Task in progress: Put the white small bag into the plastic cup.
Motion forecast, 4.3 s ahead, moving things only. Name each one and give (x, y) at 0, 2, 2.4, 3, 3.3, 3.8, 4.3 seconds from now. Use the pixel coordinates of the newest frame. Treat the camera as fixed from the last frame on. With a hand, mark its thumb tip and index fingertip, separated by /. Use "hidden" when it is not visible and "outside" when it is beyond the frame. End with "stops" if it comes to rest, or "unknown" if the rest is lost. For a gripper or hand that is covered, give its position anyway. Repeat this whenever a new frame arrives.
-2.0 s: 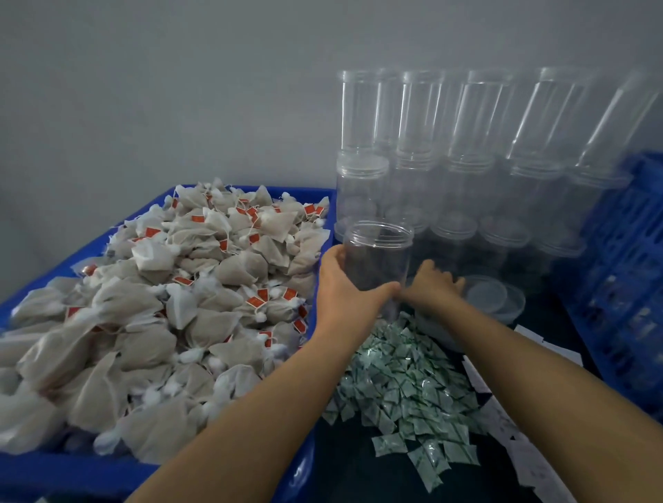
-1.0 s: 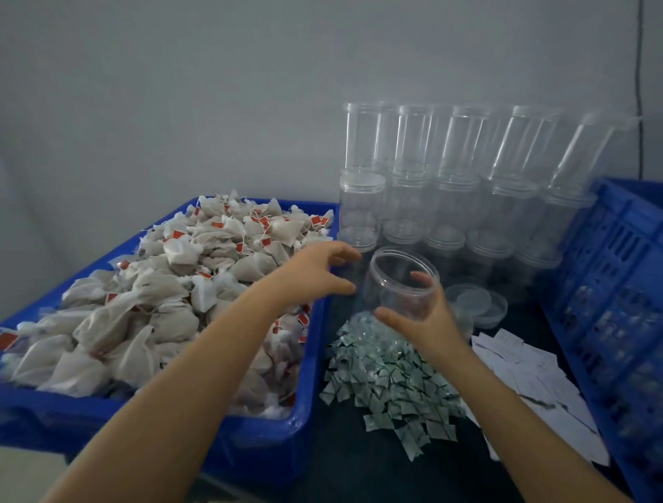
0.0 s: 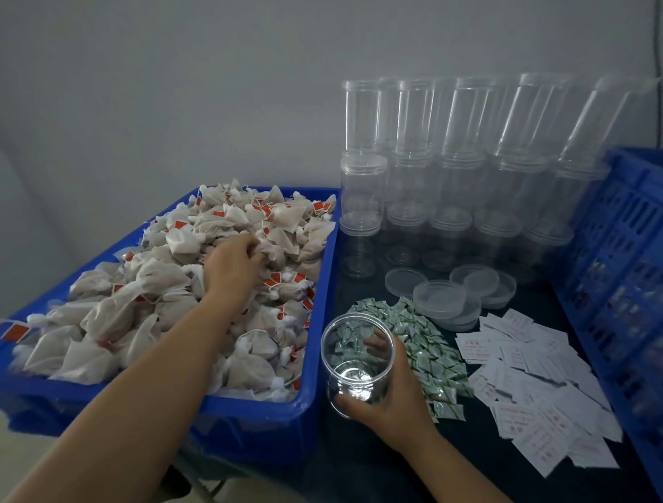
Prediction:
white tea bag: (259, 254) hidden (360, 395) (359, 391) stops
white tea bag: hidden hidden hidden hidden hidden (270, 264) (280, 253)

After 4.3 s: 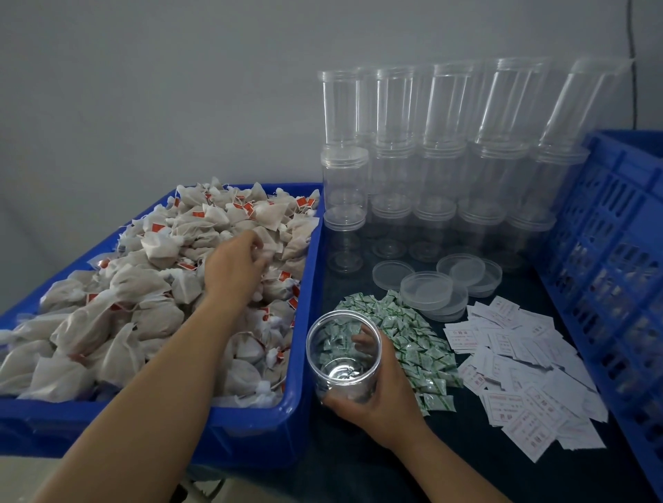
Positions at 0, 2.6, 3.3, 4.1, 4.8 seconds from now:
white tea bag: (262, 252) (344, 372) stops
white tea bag: hidden hidden hidden (254, 277) (304, 255)
left hand: (265, 252)/(259, 240) (352, 349)/(360, 360) (265, 298)/(260, 282) (260, 283)/(256, 282) (303, 246)/(310, 237)

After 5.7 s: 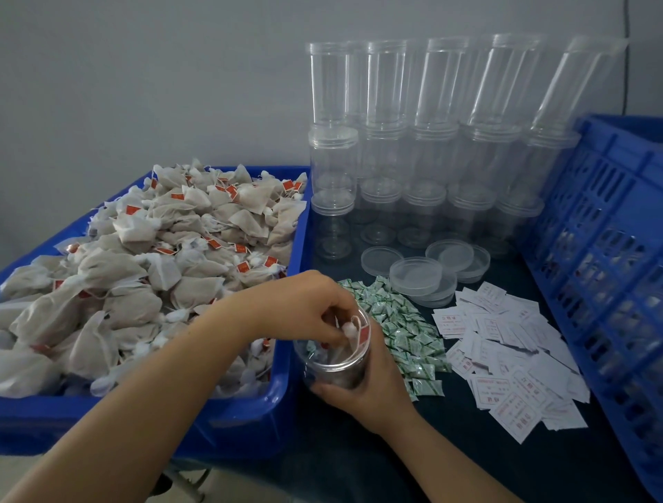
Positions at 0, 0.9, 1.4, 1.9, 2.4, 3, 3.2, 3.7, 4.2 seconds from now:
white tea bag: (344, 340) (337, 371) (338, 371) (336, 352) stops
white tea bag: hidden hidden hidden hidden hidden hidden hidden (241, 274) (318, 292)
left hand: (348, 335)/(362, 328) (348, 363)/(346, 366) (350, 348)/(352, 356) (329, 303)/(352, 313) (230, 277)/(230, 236) (205, 289)/(204, 287) (208, 285)/(210, 285) (253, 253)/(240, 259) (330, 272)/(318, 274)

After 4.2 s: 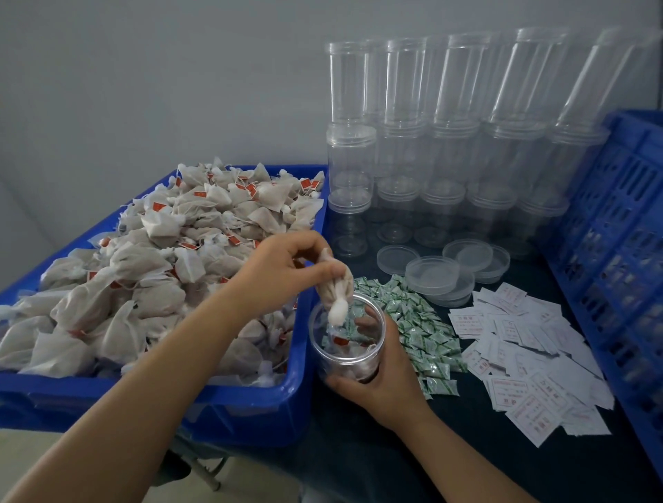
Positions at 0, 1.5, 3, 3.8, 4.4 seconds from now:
white tea bag: (335, 287) (345, 350) (343, 350) (343, 350) hidden
white tea bag: hidden hidden (283, 261) (340, 291) (348, 332)
left hand: (346, 268)/(334, 270) (340, 298)/(347, 300) (289, 256)/(279, 259) (341, 286)/(347, 271) (353, 321)/(354, 311)

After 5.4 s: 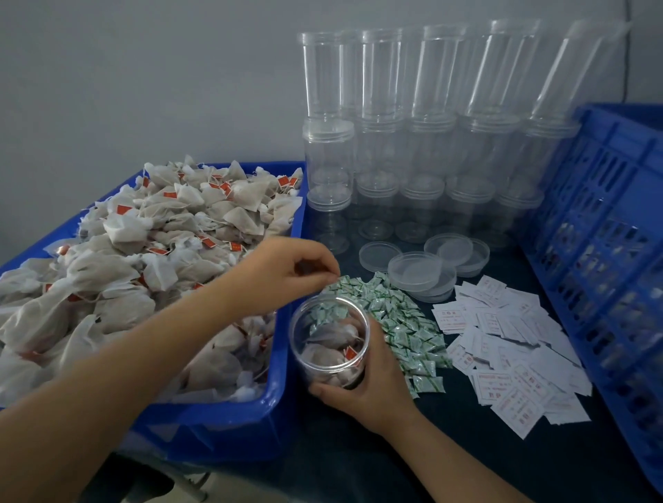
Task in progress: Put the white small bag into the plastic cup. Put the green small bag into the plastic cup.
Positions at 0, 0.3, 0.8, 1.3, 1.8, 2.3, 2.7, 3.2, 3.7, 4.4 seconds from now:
clear plastic cup: (330, 344) (329, 351) (338, 348) (337, 348) (341, 349) (344, 351) (344, 352) (386, 351) (508, 398) (499, 391)
white tea bag: (336, 335) (336, 343) (349, 341) (346, 341) (349, 341) hidden hidden hidden hidden hidden
small green packet: hidden hidden (380, 288) (368, 258) (343, 335) (349, 343) (352, 345) (392, 350) (517, 396) (510, 392)
left hand: (336, 280)/(346, 277) (371, 276)/(373, 272) (375, 294)/(378, 286) (374, 255)/(377, 245) (340, 333)/(340, 332) (328, 321)/(343, 333) (331, 323)/(343, 331) (368, 264)/(379, 265) (452, 311)/(438, 311) (444, 315)/(440, 303)
right hand: (307, 391)/(339, 310) (305, 395)/(336, 308) (312, 394)/(346, 304) (310, 392)/(345, 308) (312, 393)/(346, 310) (312, 394)/(346, 308) (312, 396)/(346, 309) (356, 392)/(390, 313) (476, 440)/(510, 347) (463, 433)/(512, 349)

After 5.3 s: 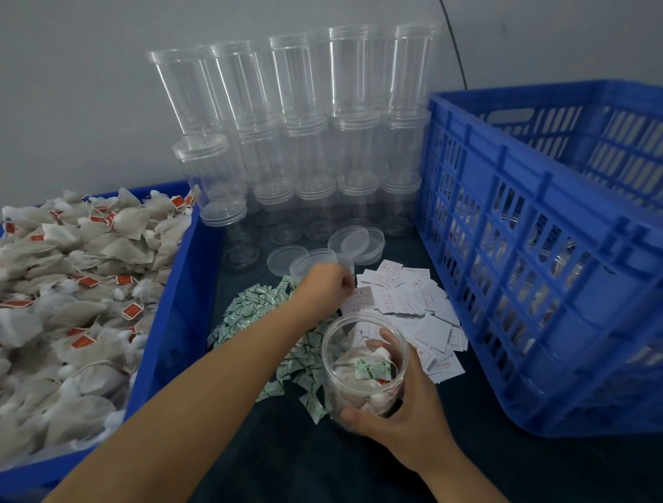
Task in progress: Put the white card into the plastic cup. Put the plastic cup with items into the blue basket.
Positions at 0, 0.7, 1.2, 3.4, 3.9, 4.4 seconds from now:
clear plastic cup: (364, 369) (364, 379) (364, 383) hidden (610, 174) (570, 226)
white card with red print: (357, 301) (364, 346) (369, 362) hidden hidden hidden
left hand: (347, 285)/(351, 286) (353, 335)/(365, 324) (355, 330)/(372, 333) (492, 236)/(451, 162) (506, 199)/(473, 166) (512, 186)/(502, 157)

